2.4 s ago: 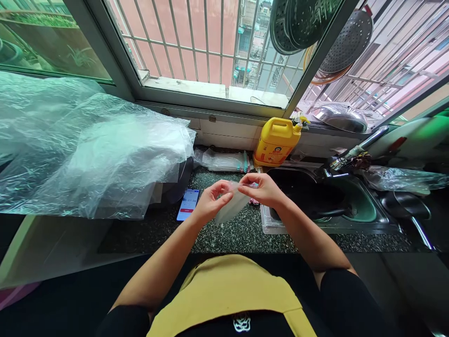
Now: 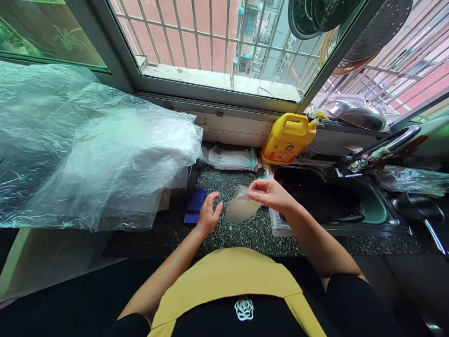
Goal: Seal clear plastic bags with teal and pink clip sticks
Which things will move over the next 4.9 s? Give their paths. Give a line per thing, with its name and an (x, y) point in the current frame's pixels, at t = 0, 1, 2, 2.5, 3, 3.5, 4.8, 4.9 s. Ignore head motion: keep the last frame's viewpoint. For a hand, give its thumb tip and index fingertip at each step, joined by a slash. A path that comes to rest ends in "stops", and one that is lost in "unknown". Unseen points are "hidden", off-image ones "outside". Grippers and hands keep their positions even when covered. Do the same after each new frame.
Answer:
small clear plastic bag: (242, 206) (236, 210) (235, 206) (248, 209) (243, 212) (233, 211) (234, 218) (234, 218)
pink clip stick: hidden hidden hidden (269, 185) (258, 198) (243, 200) (242, 204) (242, 204)
left hand: (220, 203)/(221, 195) (233, 203)/(245, 204) (230, 207)/(239, 207) (246, 209)/(253, 207) (240, 208)/(248, 207) (234, 203)/(239, 202) (234, 198)/(235, 207) (233, 198)/(235, 208)
right hand: (244, 195)/(250, 198) (262, 172)/(260, 172) (265, 193)/(268, 198) (274, 192)/(274, 194) (266, 203)/(265, 204) (255, 206)/(252, 204) stops

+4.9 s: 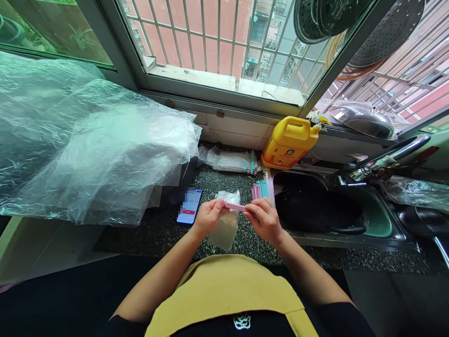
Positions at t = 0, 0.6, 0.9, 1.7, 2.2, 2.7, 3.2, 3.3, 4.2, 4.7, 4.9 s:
small clear plastic bag: (225, 221) (226, 224) (226, 223) (225, 215) (225, 214) (227, 203) (237, 203) (236, 203) (236, 208) (235, 211) (235, 213)
pink clip stick: (235, 207) (235, 207) (234, 207) (257, 203) (258, 203) (272, 199) (253, 199) (255, 200) (265, 194) (256, 200) (256, 202)
left hand: (226, 200)/(228, 210) (226, 200)/(228, 209) (224, 199)/(228, 208) (219, 194)/(223, 201) (220, 193)/(225, 200) (229, 204)/(231, 206) (235, 212)/(240, 211) (231, 209)/(233, 202) (233, 202)/(233, 205) (234, 202)/(233, 206) (233, 200)/(234, 201)
right hand: (246, 211)/(244, 209) (246, 211)/(243, 210) (246, 212)/(244, 210) (266, 207)/(267, 200) (262, 206)/(262, 202) (264, 200)/(264, 195) (250, 202)/(249, 200) (252, 202)/(250, 199) (260, 194)/(260, 190) (251, 202)/(250, 197) (250, 203)/(249, 199)

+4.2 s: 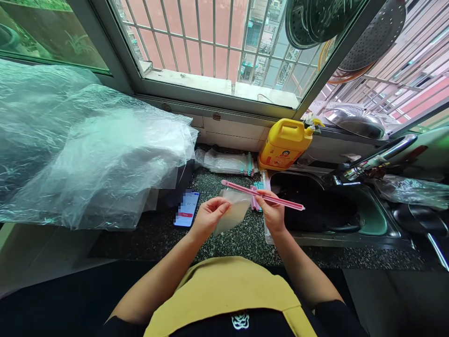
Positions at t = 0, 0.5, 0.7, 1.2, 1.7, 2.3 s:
pink clip stick: (261, 195) (253, 201) (252, 203) (250, 204) (245, 206) (234, 206)
right hand: (256, 195)/(257, 191) (247, 203)/(246, 199) (246, 204)/(245, 200) (246, 208)/(246, 202) (253, 211)/(252, 206) (244, 211)/(242, 211)

